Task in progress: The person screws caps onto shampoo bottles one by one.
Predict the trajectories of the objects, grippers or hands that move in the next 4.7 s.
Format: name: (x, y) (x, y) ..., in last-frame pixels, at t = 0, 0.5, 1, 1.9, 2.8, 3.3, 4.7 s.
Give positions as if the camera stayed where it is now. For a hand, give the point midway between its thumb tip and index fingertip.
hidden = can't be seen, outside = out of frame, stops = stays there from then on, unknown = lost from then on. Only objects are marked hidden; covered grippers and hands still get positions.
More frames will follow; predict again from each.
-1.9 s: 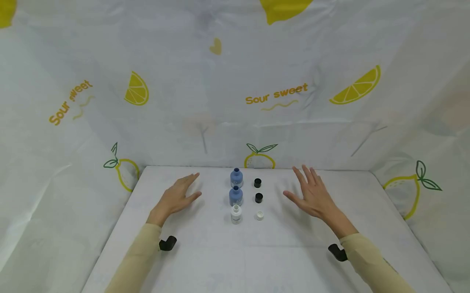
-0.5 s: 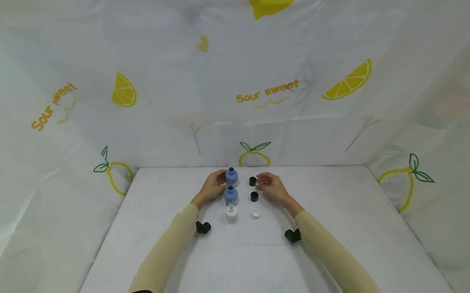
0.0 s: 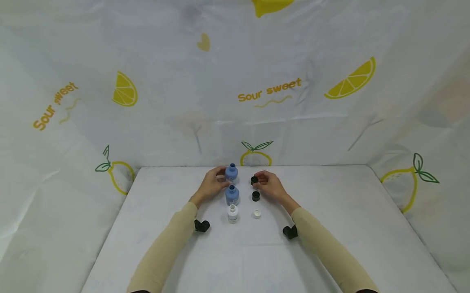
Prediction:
black bottle cap: (254, 180) (252, 175) (246, 166) stops
right hand: (260, 181) (258, 177) (251, 167) stops

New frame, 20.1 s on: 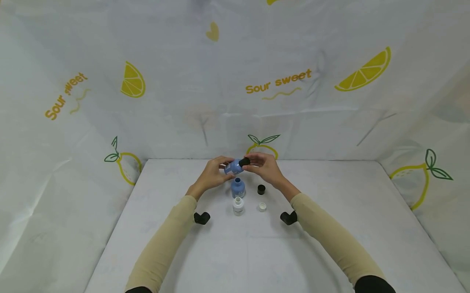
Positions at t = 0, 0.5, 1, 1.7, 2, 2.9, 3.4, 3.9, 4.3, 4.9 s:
blue shampoo bottle: (238, 188) (238, 188) (238, 188) (238, 188) (238, 188) (238, 188) (238, 188) (239, 187) (240, 188) (235, 175)
right hand: (250, 163) (250, 164) (251, 163) (261, 163) (262, 165) (266, 169) (271, 180) (274, 185) (273, 186) (271, 189)

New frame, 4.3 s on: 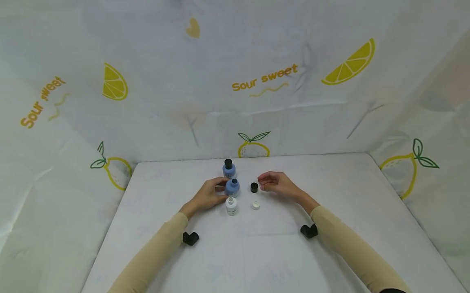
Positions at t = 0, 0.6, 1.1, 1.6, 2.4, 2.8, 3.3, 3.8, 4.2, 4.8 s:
blue shampoo bottle: (232, 187) (226, 175) (225, 174) (224, 175) (227, 178) stops
black bottle cap: (254, 187) (254, 187) (254, 187) (251, 175) (242, 175) (242, 173) (240, 170) stops
left hand: (235, 190) (230, 180) (228, 180) (228, 181) (230, 183) stops
right hand: (266, 184) (263, 186) (259, 190) (256, 178) (246, 177) (246, 176) (243, 172) stops

